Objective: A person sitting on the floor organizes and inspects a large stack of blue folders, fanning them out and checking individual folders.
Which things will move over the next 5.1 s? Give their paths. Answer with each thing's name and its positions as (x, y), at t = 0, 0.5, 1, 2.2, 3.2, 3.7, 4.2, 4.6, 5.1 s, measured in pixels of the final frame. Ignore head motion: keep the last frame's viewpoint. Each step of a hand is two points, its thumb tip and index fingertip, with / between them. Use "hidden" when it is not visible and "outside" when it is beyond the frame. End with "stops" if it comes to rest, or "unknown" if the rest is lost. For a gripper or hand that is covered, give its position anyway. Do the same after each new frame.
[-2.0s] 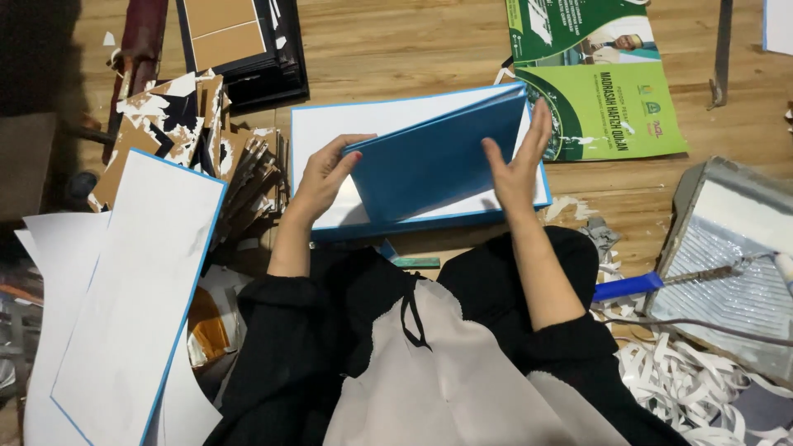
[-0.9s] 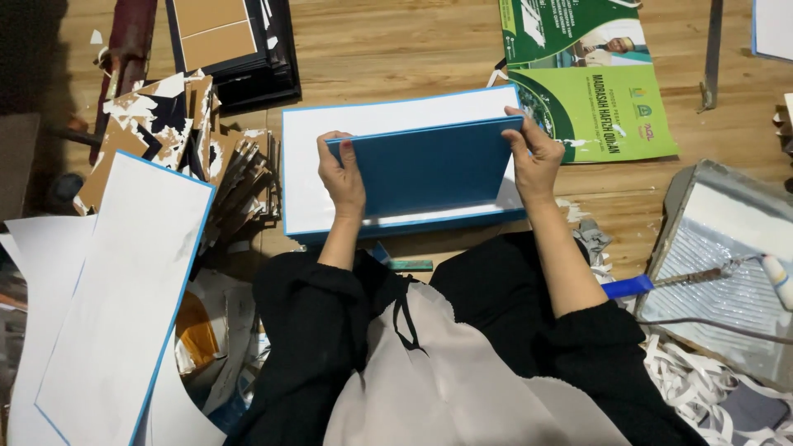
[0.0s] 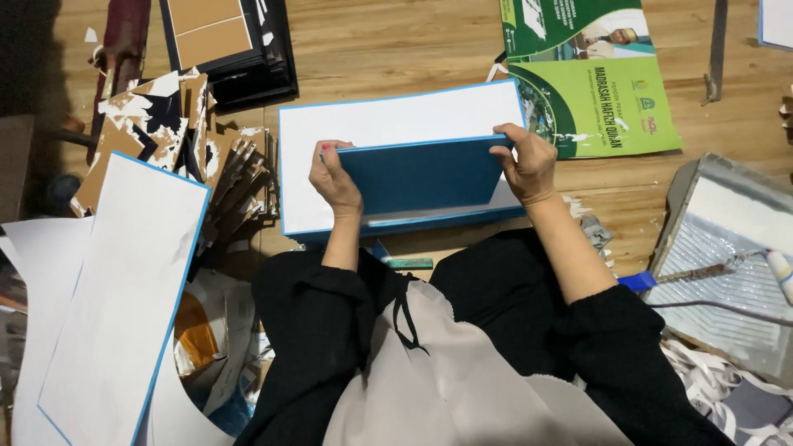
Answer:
blue hardcover folder: (425, 175) (424, 173) (432, 176) (428, 180) (421, 184) (418, 184) (399, 175) (398, 172) (404, 174)
left hand: (321, 140)/(350, 151) (330, 140)/(344, 132) (452, 147)/(433, 141) (425, 152)/(411, 138) (382, 195)/(350, 162) (381, 199)/(349, 161) (366, 212)/(340, 173) (367, 210)/(338, 170) (390, 204)/(356, 166)
right hand: (489, 148)/(496, 122) (493, 149)/(501, 123) (493, 147)/(500, 116) (444, 155)/(444, 122) (461, 192)/(490, 143) (455, 199)/(487, 147) (469, 211)/(489, 143) (467, 209)/(485, 142) (467, 207)/(482, 148)

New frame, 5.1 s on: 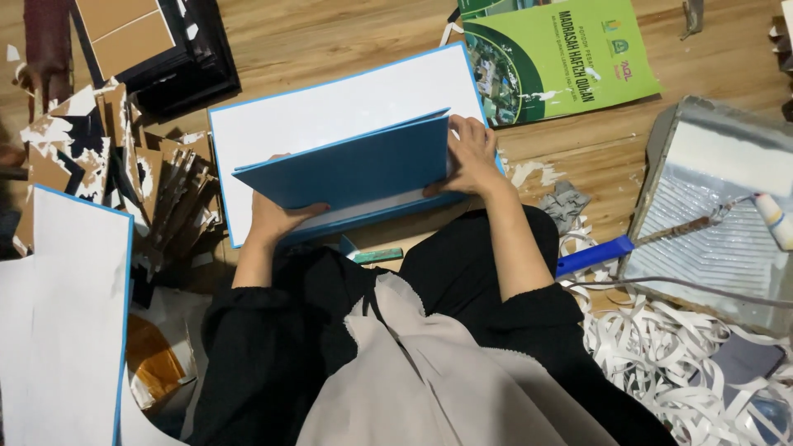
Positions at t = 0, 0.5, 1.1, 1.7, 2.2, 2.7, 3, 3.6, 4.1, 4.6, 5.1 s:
blue hardcover folder: (349, 168) (355, 161) (369, 167) (357, 171) (365, 172) (362, 176) (369, 175) (371, 177) (370, 175) (382, 140) (354, 132)
left hand: (333, 204)/(296, 166) (329, 208)/(293, 164) (345, 203)/(300, 158) (258, 149)/(278, 132) (283, 133)/(279, 128) (383, 139)/(360, 141) (378, 136)/(357, 137) (377, 139)/(358, 143) (376, 140)/(357, 143) (386, 112)/(368, 117) (357, 77)/(326, 53)
right hand: (422, 195)/(434, 130) (420, 175)/(436, 113) (451, 103)/(422, 110) (452, 99)/(421, 95) (451, 93)/(427, 113) (407, 126)/(413, 88) (383, 131)/(384, 111) (384, 135)/(383, 108) (385, 137)/(383, 110) (420, 150)/(454, 113) (404, 214)/(389, 169)

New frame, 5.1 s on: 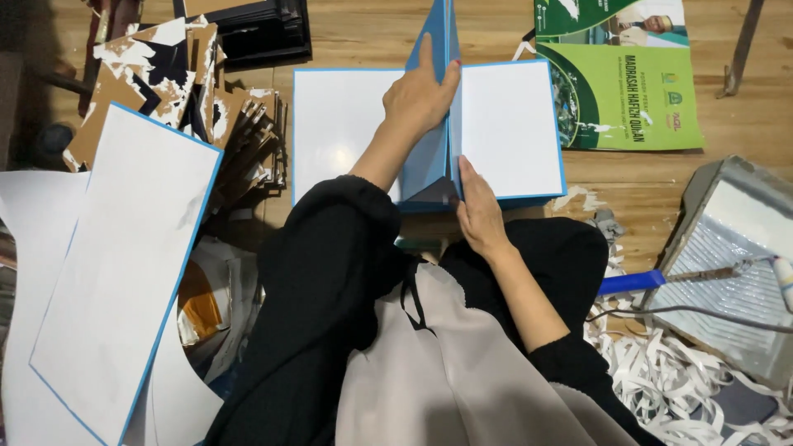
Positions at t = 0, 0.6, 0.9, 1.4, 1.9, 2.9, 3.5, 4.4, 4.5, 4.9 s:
blue hardcover folder: (434, 118) (432, 119) (429, 113) (428, 108) (429, 103) (427, 103) (425, 101) stops
left hand: (452, 64)/(420, 36) (423, 184)/(400, 145) (407, 194)/(396, 155) (402, 201)/(396, 158) (404, 203)/(393, 159) (409, 205)/(393, 158) (407, 204)/(393, 158) (399, 201)/(413, 140) (402, 203)/(415, 140) (462, 189)/(474, 138)
right hand: (465, 206)/(462, 160) (453, 184)/(463, 154) (463, 188)/(456, 148) (465, 191)/(458, 152) (450, 170)/(457, 125) (454, 175)/(452, 130) (451, 181)/(448, 130) (447, 181)/(447, 132) (449, 179)/(448, 132) (441, 183)/(448, 136)

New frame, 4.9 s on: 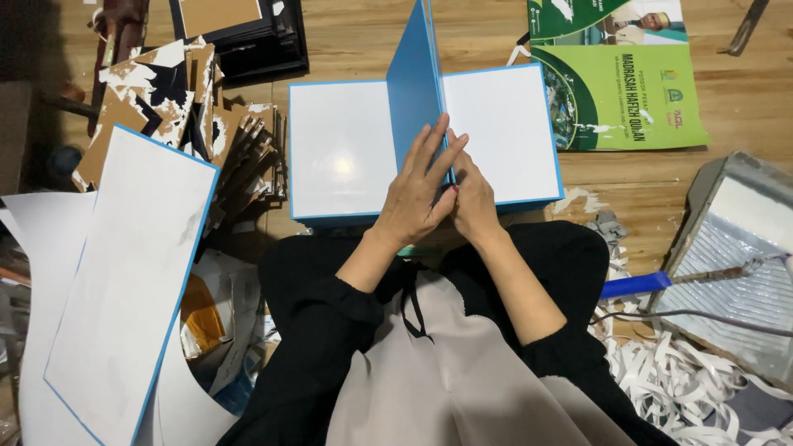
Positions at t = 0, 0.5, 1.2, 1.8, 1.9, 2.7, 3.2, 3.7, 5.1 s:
blue hardcover folder: (419, 99) (418, 97) (419, 99) (418, 91) (418, 92) (440, 94) (459, 143) (461, 147) (461, 151)
left hand: (458, 188)/(468, 137) (459, 186)/(469, 141) (455, 184)/(466, 148) (454, 181)/(461, 150) (457, 179)/(460, 154) (420, 165)/(430, 137) (367, 117)/(368, 111) (370, 132)/(360, 111) (374, 131)/(370, 125)
right hand: (439, 183)/(443, 137) (439, 188)/(439, 141) (434, 181)/(438, 141) (473, 73)/(453, 56) (458, 42)/(444, 23) (506, 7)/(487, 18) (582, 89)/(560, 88) (566, 107)/(575, 75) (557, 112)/(569, 82)

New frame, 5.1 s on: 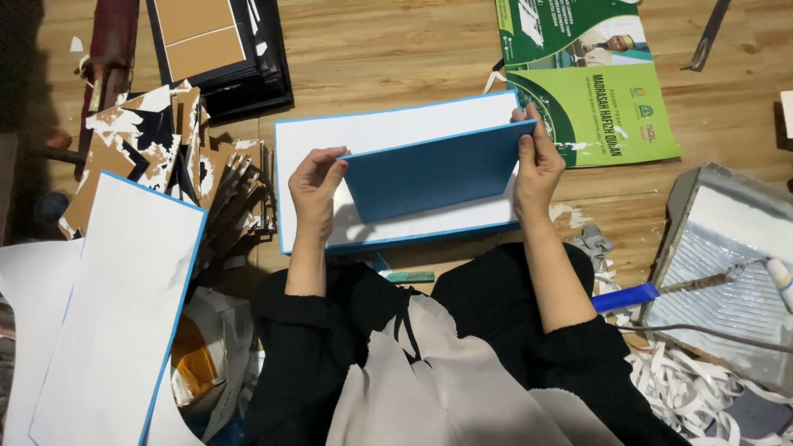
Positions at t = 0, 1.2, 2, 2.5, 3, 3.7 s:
left hand: (349, 158)/(345, 152) (435, 140)/(444, 121) (437, 143)/(438, 126) (365, 153)/(364, 152) (366, 150)/(351, 152) (355, 149)/(358, 152)
right hand: (526, 131)/(534, 101) (515, 138)/(522, 106) (456, 145)/(459, 108) (498, 134)/(534, 93) (533, 124)/(514, 112) (520, 122)/(511, 118)

